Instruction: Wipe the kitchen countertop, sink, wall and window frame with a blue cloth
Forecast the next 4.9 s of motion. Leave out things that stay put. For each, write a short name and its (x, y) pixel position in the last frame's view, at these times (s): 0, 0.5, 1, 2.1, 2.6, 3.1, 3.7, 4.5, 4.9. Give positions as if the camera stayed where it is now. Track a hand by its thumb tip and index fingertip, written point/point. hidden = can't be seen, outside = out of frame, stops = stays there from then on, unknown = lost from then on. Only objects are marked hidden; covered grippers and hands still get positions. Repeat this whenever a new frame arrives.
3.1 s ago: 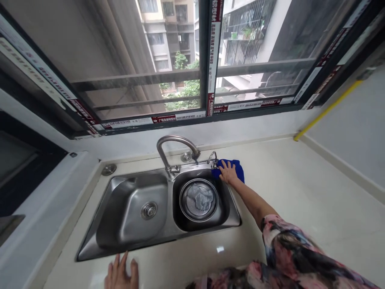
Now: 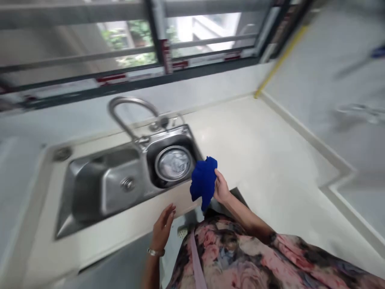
blue cloth: (203, 181) (247, 159) (243, 159) (242, 159) (241, 161) (259, 151) (273, 118) (199, 121) (226, 140)
left hand: (174, 213)/(174, 205) (226, 178)/(225, 170) (214, 159)/(213, 150) (220, 165)/(218, 156) (216, 159)/(217, 153) (211, 141)/(209, 135) (209, 144)/(208, 138) (208, 145)/(208, 138) (217, 155)/(222, 153)
right hand: (214, 169)/(202, 171) (237, 165)/(241, 156) (235, 169)/(239, 161) (236, 170)/(238, 161) (238, 167)/(240, 160) (261, 157)/(263, 151) (265, 116)/(272, 119) (202, 127)/(198, 123) (232, 146)/(227, 141)

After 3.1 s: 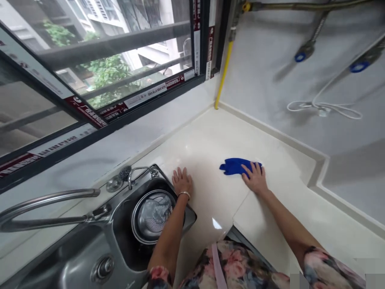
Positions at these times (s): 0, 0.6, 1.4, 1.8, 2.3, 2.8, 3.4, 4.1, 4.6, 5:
blue cloth: (241, 167) (241, 125) (168, 156) (205, 167) (179, 162) (169, 148) (187, 141) (153, 160) (190, 134) (230, 129)
left hand: (188, 176)/(184, 168) (188, 180)/(185, 171) (187, 180)/(185, 171) (201, 190)/(205, 186) (200, 192)/(205, 189) stops
right hand: (245, 173)/(244, 165) (233, 126)/(240, 125) (174, 162)/(168, 158) (212, 172)/(206, 168) (175, 173)/(168, 170) (162, 155)/(158, 152) (177, 141)/(179, 137) (144, 167)/(143, 163) (182, 136)/(181, 132) (222, 128)/(225, 123)

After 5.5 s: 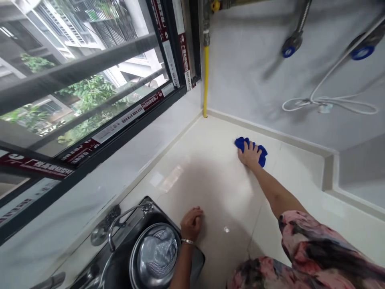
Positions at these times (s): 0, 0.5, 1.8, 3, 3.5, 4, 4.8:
blue cloth: (251, 150) (219, 188) (207, 222) (216, 228) (205, 225) (210, 223) (220, 235)
left hand: (195, 216)/(202, 215) (199, 215)/(204, 210) (200, 235)/(213, 227) (201, 249)/(202, 250) (176, 241)/(178, 234) (203, 249)/(200, 246) (188, 265)/(187, 255)
right hand: (239, 149)/(244, 142) (209, 197)/(207, 183) (215, 247)/(204, 234) (232, 222)/(234, 222) (229, 198)/(228, 194) (227, 228)/(228, 213) (245, 210)/(254, 212)

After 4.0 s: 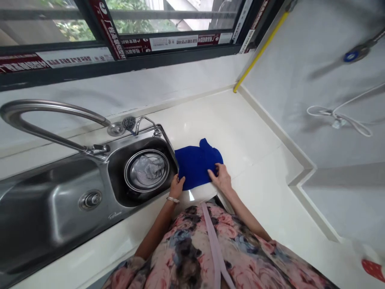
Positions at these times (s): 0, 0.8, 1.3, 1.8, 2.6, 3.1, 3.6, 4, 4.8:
blue cloth: (198, 164) (202, 173) (208, 136) (204, 160) (197, 158) (193, 159) (193, 160) (193, 160) (201, 168)
left hand: (186, 176)/(182, 175) (172, 178)/(171, 175) (168, 144)/(167, 139) unknown
right hand: (209, 171)/(214, 165) (228, 166)/(232, 172) (247, 137)/(250, 140) (239, 160)/(245, 162) (219, 147)/(222, 144) (213, 165)/(214, 165) (209, 171)/(212, 172) (213, 179)/(211, 174) (230, 162)/(233, 166)

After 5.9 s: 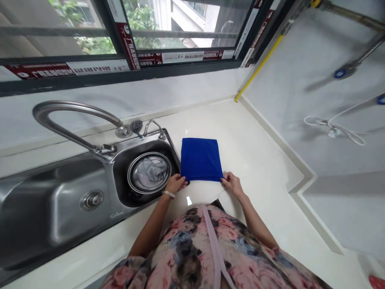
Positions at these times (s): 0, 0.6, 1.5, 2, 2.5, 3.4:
blue cloth: (201, 159) (200, 166) (199, 153) (205, 123) (188, 125) (199, 158)
left hand: (190, 176)/(182, 178) (185, 186)/(179, 180) (117, 235)/(99, 237) unknown
right hand: (221, 178)/(226, 181) (211, 167)/(212, 159) (191, 156)/(187, 146) (198, 121)/(204, 115) (178, 126)/(179, 117) (193, 165)/(189, 154)

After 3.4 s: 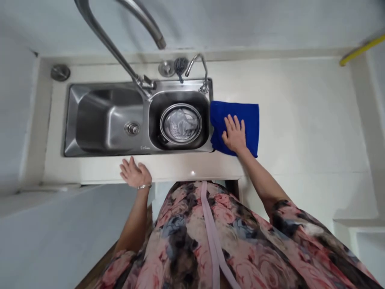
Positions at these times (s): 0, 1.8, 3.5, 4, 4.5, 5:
blue cloth: (235, 128) (229, 147) (175, 168) (134, 169) (106, 173) (150, 171)
left hand: (140, 164)/(131, 158) (162, 190)/(167, 191) (111, 202)/(117, 196) (156, 240)/(158, 238) (156, 231)/(158, 228) (161, 223)/(165, 222)
right hand: (224, 132)/(224, 119) (221, 151)/(226, 138) (184, 181)/(175, 177) (144, 179)/(131, 171) (105, 182)/(94, 173) (162, 181)/(147, 174)

